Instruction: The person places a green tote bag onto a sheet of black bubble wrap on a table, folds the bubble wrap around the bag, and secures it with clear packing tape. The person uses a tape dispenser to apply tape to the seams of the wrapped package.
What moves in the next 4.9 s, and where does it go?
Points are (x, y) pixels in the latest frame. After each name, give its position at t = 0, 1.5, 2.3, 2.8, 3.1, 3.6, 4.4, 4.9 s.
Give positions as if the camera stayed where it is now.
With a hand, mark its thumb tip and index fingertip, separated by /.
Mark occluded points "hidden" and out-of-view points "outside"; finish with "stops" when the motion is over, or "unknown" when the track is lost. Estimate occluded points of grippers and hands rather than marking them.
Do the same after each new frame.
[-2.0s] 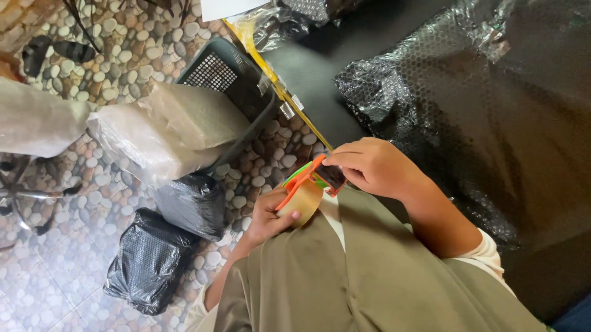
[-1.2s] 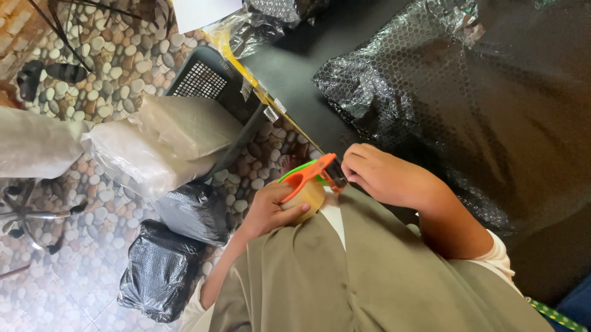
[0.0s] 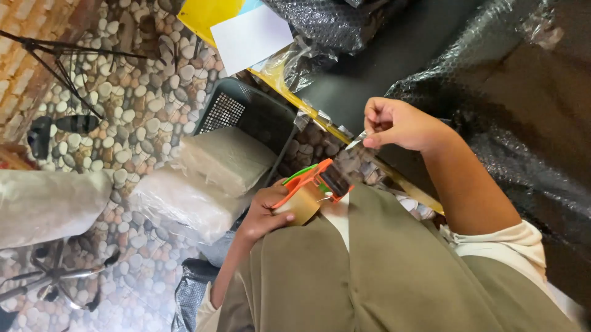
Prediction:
orange and green tape dispenser with tape roll: (309, 191) (320, 191) (316, 188) (325, 190) (329, 186) (342, 185) (345, 182) (352, 181)
strip of clear tape: (356, 142) (348, 173) (360, 154) (362, 134) hidden hidden hidden hidden
left hand: (297, 218)/(282, 217) (301, 220)/(289, 219) (307, 211)/(297, 219) (312, 217)/(298, 217) (316, 208)/(300, 209) (328, 208)/(309, 207) (341, 206)/(317, 207) (348, 217)/(328, 208)
right hand: (363, 143)/(373, 120) (353, 180)/(359, 170) (363, 148)/(372, 129) (374, 139)/(362, 126) (366, 168)/(355, 163) (376, 169)/(376, 168) (379, 189)/(382, 172) (409, 181)/(413, 178)

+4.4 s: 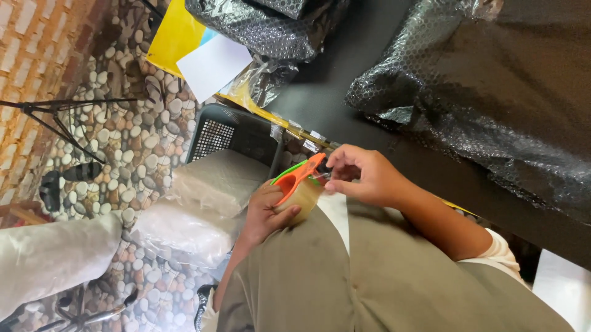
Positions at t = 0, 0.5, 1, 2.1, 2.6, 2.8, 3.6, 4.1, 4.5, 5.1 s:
orange and green tape dispenser with tape roll: (300, 185) (304, 183) (303, 190) (264, 188) (279, 183) (289, 180) (314, 176) (302, 179) (291, 182) (296, 187)
strip of clear tape: hidden (332, 179) (334, 162) (338, 148) stops
strip of clear tape: hidden hidden hidden hidden hidden hidden hidden (328, 181) (345, 163) (325, 166)
left hand: (299, 210)/(279, 215) (302, 220)/(286, 214) (291, 215)/(275, 220) (251, 212)/(242, 216) (264, 205)/(252, 208) (277, 203)/(261, 206) (305, 200)/(287, 203) (298, 202)/(281, 205) (286, 209)/(271, 206) (277, 208)/(265, 213)
right hand: (327, 187)/(330, 169) (349, 175)/(353, 171) (335, 155)/(337, 149) (350, 158)/(350, 143) (349, 156)/(367, 134) (338, 140)/(335, 124) (340, 152)/(338, 153) (336, 186)/(339, 176) (368, 163)/(373, 155) (323, 160)/(326, 158)

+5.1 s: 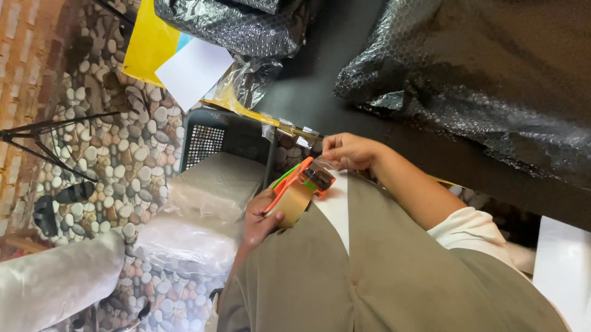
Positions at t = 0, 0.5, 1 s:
orange and green tape dispenser with tape roll: (299, 189) (262, 197) (254, 201)
strip of clear tape: (325, 162) (356, 158) (357, 150)
left hand: (283, 212)/(270, 219) (249, 219)/(248, 228) (241, 219)/(240, 227)
right hand: (323, 157)/(325, 154) (362, 158)/(367, 149) (365, 157)/(362, 148)

